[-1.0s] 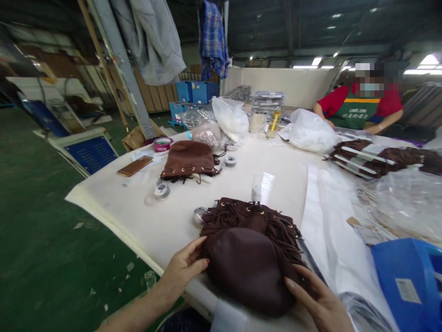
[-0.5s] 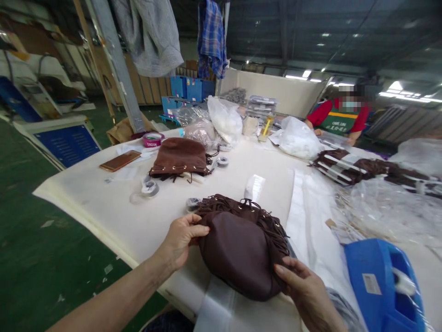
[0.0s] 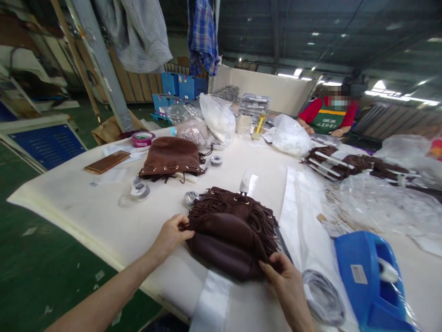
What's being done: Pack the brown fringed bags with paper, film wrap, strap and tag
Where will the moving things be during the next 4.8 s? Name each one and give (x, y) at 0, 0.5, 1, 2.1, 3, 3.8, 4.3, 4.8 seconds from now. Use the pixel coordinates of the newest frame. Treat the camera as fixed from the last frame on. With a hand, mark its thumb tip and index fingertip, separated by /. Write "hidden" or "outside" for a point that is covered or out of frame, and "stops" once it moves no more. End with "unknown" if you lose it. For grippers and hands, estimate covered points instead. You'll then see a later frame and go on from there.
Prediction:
brown fringed bag: (231, 232) (235, 234) (233, 231) (236, 228) (238, 218) (237, 220) (236, 222) (236, 228)
left hand: (194, 231)/(188, 228) (199, 232)/(201, 217) (198, 226)/(190, 220) (221, 255)/(231, 253) (222, 253)/(231, 245) (224, 255)/(224, 255) (231, 253)/(230, 253) (231, 252)/(234, 251)
right hand: (262, 259)/(271, 264) (261, 255)/(267, 256) (267, 261)/(275, 270) (266, 265)/(270, 268) (247, 257)/(238, 249) (243, 263)/(236, 260) (244, 266)/(235, 253) (269, 262)/(265, 254)

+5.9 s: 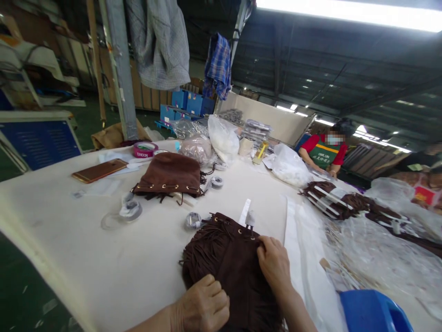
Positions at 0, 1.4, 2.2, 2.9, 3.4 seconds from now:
brown fringed bag: (231, 270) (236, 273) (234, 277) (244, 275) (235, 267)
coiled strap wrapped in white paper: (250, 220) (250, 220) (250, 220) (249, 236) (235, 264)
left hand: (230, 311)/(226, 312) (207, 219)/(208, 219) (216, 208)/(221, 203) (263, 232)/(257, 230) (260, 257)/(257, 241)
right hand: (262, 245)/(257, 242) (228, 277)/(229, 262) (231, 279)/(229, 261) (230, 280)/(230, 261) (237, 286)/(228, 274)

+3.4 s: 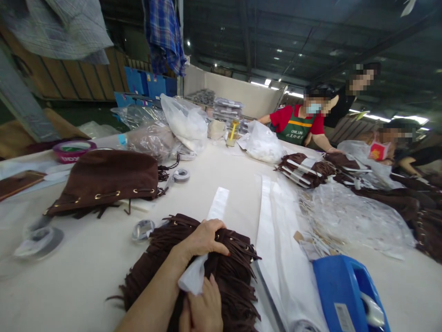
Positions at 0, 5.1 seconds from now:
brown fringed bag: (197, 277) (202, 247)
coiled strap wrapped in white paper: (195, 274) (237, 238)
left hand: (227, 254)/(225, 236) (235, 238)/(224, 231)
right hand: (197, 301)/(185, 291) (216, 241)/(217, 244)

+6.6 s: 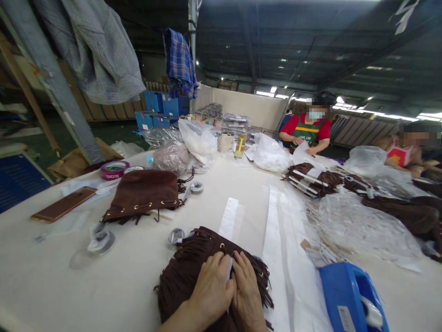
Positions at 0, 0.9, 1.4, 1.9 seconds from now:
brown fringed bag: (213, 284) (210, 281) (207, 273) (203, 266)
right hand: (234, 277)/(228, 259) (235, 279)/(229, 263) (236, 222)/(243, 225) (238, 216)/(242, 220)

